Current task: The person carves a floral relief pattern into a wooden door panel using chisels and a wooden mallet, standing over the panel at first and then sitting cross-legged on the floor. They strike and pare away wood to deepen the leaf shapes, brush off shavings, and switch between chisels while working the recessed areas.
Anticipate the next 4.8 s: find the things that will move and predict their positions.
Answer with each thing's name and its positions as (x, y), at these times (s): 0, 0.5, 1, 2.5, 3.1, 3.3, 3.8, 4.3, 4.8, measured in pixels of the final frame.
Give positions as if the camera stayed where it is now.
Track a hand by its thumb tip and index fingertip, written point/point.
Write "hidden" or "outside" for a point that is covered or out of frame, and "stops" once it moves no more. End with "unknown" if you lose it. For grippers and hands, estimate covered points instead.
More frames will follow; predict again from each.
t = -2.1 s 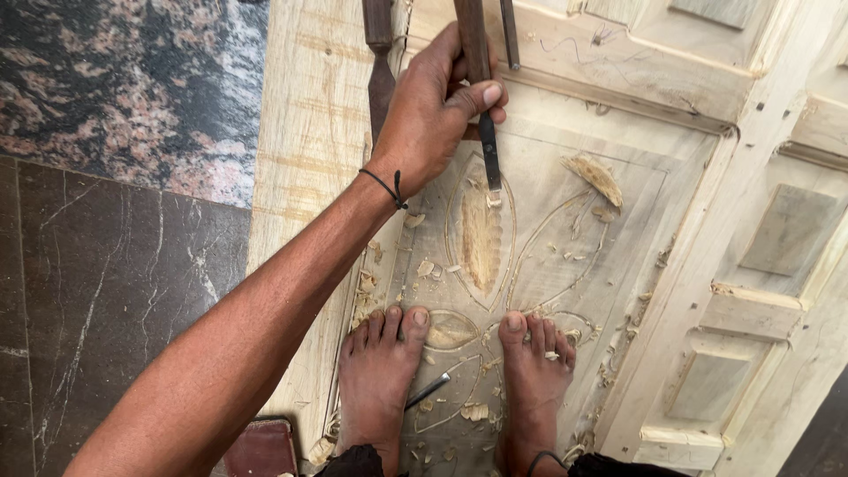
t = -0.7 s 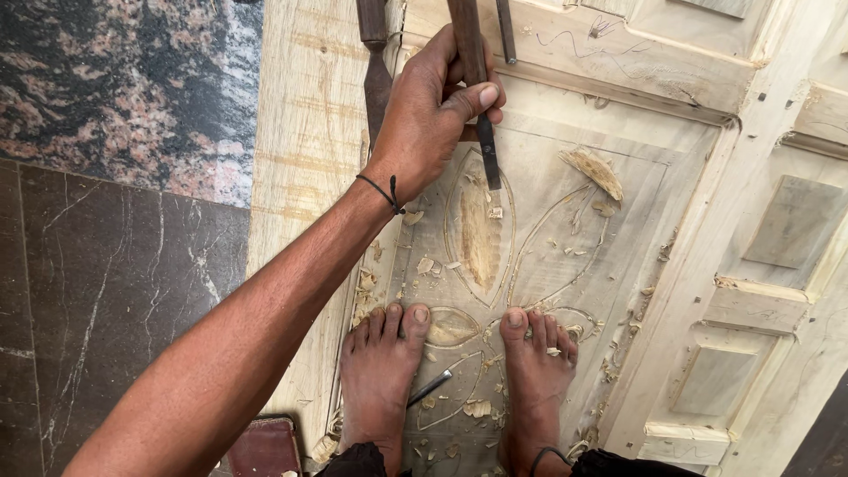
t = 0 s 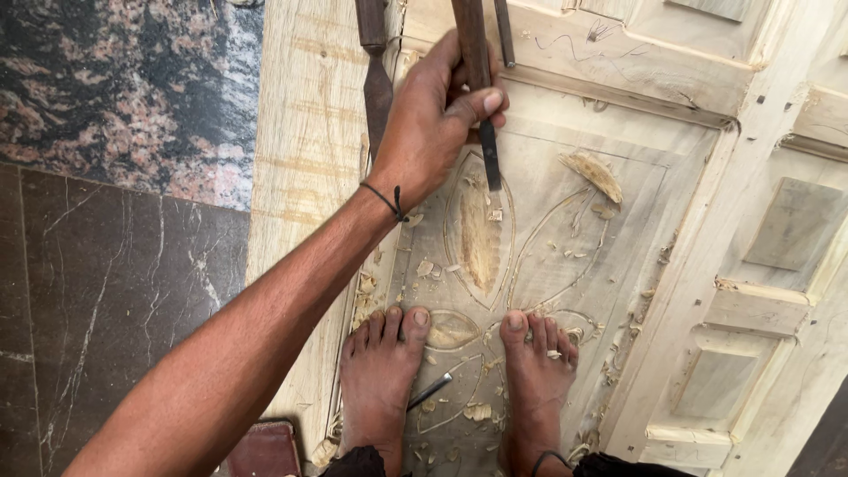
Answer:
wooden-handled narrow chisel: (478, 74) (483, 84) (487, 95) (488, 86) (491, 98) (500, 89) (500, 111) (496, 95) (493, 89)
left hand: (492, 94)/(494, 55) (495, 108)/(496, 87) (506, 115)/(504, 94) (502, 108)/(504, 90) (507, 121)/(510, 93) (513, 111)/(514, 86) (516, 135)/(517, 115) (509, 118)/(511, 96) (507, 113)/(512, 90)

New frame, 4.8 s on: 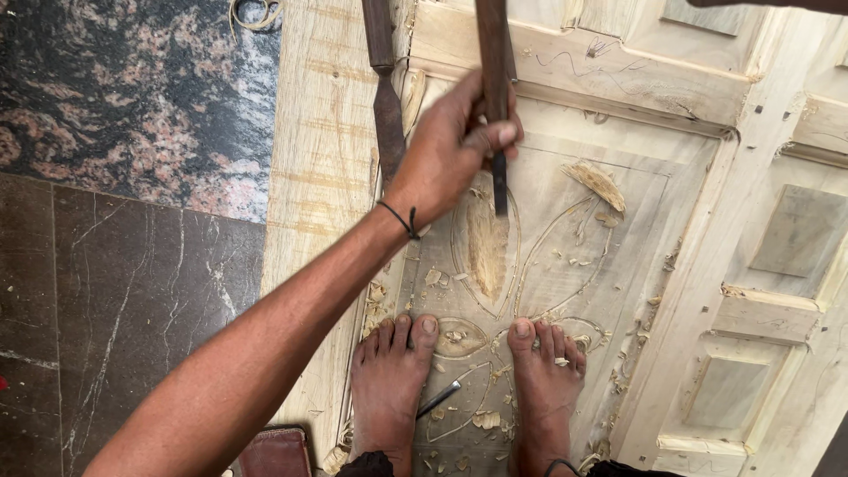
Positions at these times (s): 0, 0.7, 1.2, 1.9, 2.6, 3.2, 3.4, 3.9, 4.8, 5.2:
wooden-handled narrow chisel: (497, 103) (479, 81) (476, 92) (482, 119) (462, 88) (474, 96) (473, 98) (480, 104) (525, 71) (529, 76)
wooden club mallet: hidden hidden hidden (523, 1) hidden hidden hidden outside hidden hidden
left hand: (511, 126)/(515, 103) (491, 98)/(499, 68) (487, 108)/(496, 81) (490, 138)/(495, 115) (476, 100)/(478, 77) (484, 115)/(491, 92) (484, 113)/(489, 91) (494, 127)/(498, 103) (542, 90)/(550, 61) (542, 95)/(551, 52)
right hand: (511, 329)/(533, 330) (512, 331)/(533, 332) (514, 331)/(529, 334) (509, 329)/(533, 326) (505, 330)/(529, 329) (504, 331)/(527, 332) (504, 330)/(528, 330) (506, 329)/(531, 326) (502, 342)/(525, 343) (497, 343)/(520, 344)

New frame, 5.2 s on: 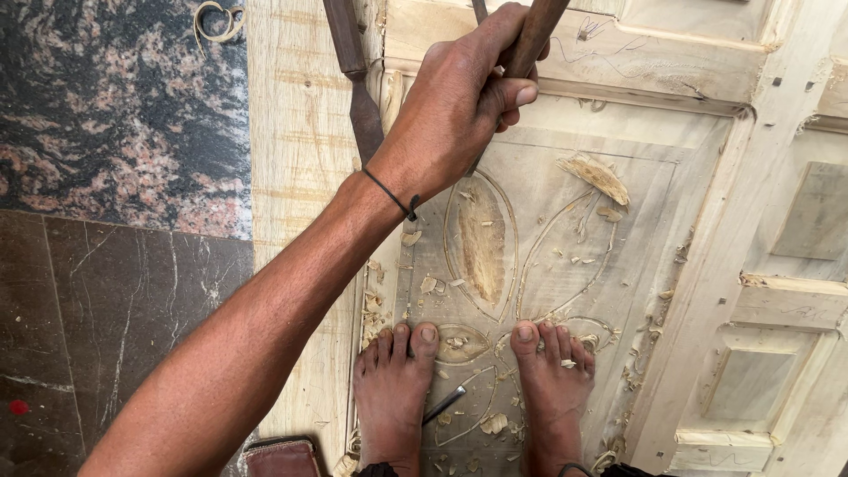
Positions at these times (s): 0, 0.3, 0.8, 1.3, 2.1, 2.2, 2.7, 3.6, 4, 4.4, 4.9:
wooden-handled narrow chisel: (519, 64) (521, 59) (514, 62) (509, 72) (515, 66) (513, 64) (510, 74) (512, 74) (509, 81) stops
left hand: (535, 82)/(542, 35) (537, 75)/(539, 44) (533, 64)/(533, 50) (527, 79)/(521, 68) (533, 76)/(532, 53) (535, 73)/(533, 53) (529, 76)/(522, 63) (531, 75)/(530, 56) (525, 84)/(523, 68) (523, 89)/(518, 77) (521, 85)/(523, 62)

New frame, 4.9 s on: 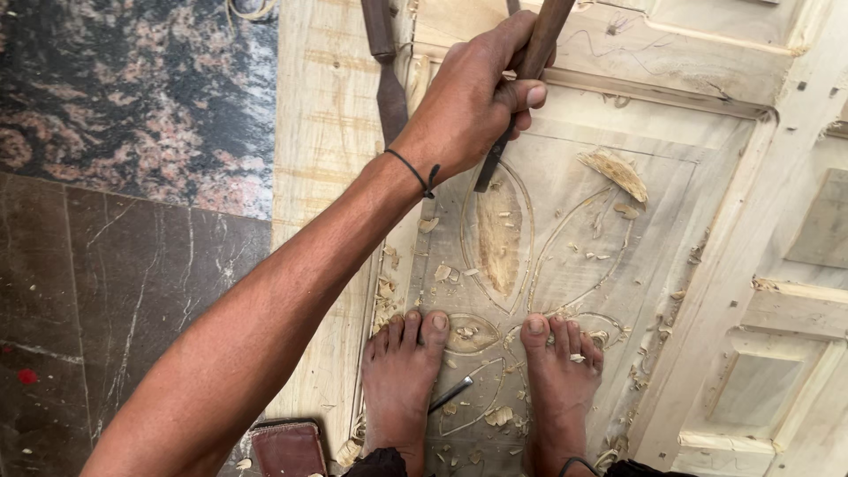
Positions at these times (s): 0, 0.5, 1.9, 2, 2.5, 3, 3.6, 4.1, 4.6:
wooden-handled narrow chisel: (527, 77) (526, 84) (507, 126) (504, 108) (513, 90) (506, 97) (510, 88) (511, 96) (519, 90)
left hand: (542, 81)/(545, 58) (540, 89)/(540, 72) (527, 139)/(522, 124) (522, 122)/(520, 101) (527, 102)/(528, 62) (520, 112)/(518, 85) (520, 110)/(516, 89) (525, 114)/(520, 95) (530, 118)/(524, 100)
right hand: (525, 327)/(541, 328) (521, 326)/(540, 327) (523, 325)/(545, 320) (520, 324)/(548, 322) (525, 325)/(546, 324) (525, 325)/(542, 327) (526, 322)/(546, 323) (528, 318)/(544, 320) (540, 316)/(548, 321)

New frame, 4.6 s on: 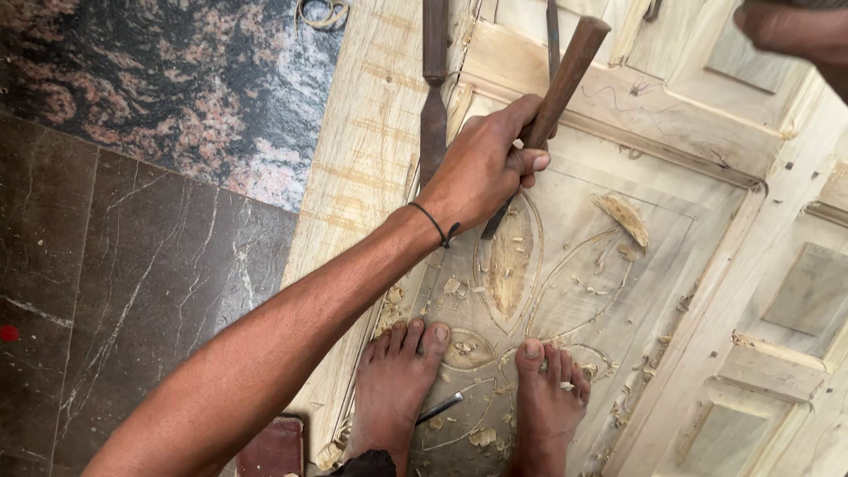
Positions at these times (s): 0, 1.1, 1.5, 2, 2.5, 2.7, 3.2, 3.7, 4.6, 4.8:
wooden-handled narrow chisel: (541, 130) (526, 152) (525, 153) (529, 130) (516, 118) (525, 114) (524, 129) (521, 135) (518, 139) (515, 141)
wooden club mallet: hidden (716, 26) outside outside outside (747, 3) (681, 17) (697, 18) (703, 36) (727, 32)
left hand: (547, 156)/(543, 139) (536, 166)/(523, 165) (536, 173)/(522, 167) (535, 155)/(532, 127) (525, 145)/(525, 129) (535, 138)/(535, 111) (532, 152)/(531, 127) (530, 164)/(527, 146) (526, 168)/(526, 142) (525, 167)/(523, 148)
right hand: (525, 348)/(531, 355) (521, 343)/(534, 339) (520, 341)/(534, 341) (520, 340)/(524, 342) (515, 343)/(524, 350) (510, 342)/(529, 345) (502, 350)/(512, 349) (504, 343)/(528, 344) stops

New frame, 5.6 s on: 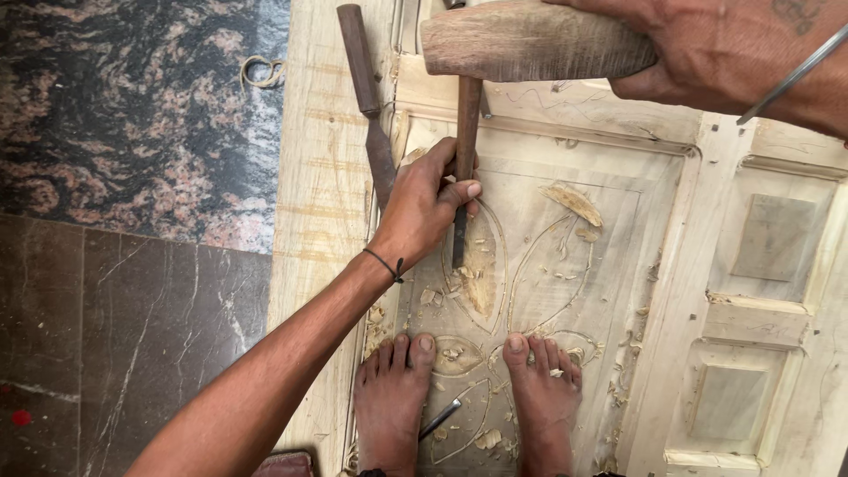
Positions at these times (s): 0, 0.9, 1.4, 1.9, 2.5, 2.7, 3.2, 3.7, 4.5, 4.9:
wooden-handled narrow chisel: (464, 166) (473, 131) (477, 156) (477, 148) (475, 155) (474, 163) (474, 178) (397, 102) (478, 124) (704, 86)
wooden club mallet: (603, 42) (618, 15) hidden hidden (621, 40) (613, 45) (607, 75) (666, 144) (680, 280) (680, 280)
left hand: (477, 181)/(475, 173) (489, 152)/(482, 138) (490, 172)/(485, 160) (492, 170)/(486, 155) (489, 177)/(481, 167) (486, 182)/(479, 169) (488, 206)/(481, 183) (416, 124)/(407, 107) (471, 129)/(471, 112) (447, 117)/(466, 79)
right hand: (505, 345)/(525, 346) (502, 349)/(524, 351) (508, 349)/(531, 348) (504, 348)/(531, 347) (509, 349)/(532, 348) (507, 349)/(531, 350) (503, 344)/(527, 344) (636, 179)/(686, 126) (515, 133)/(532, 130) (746, 102)/(707, 125)

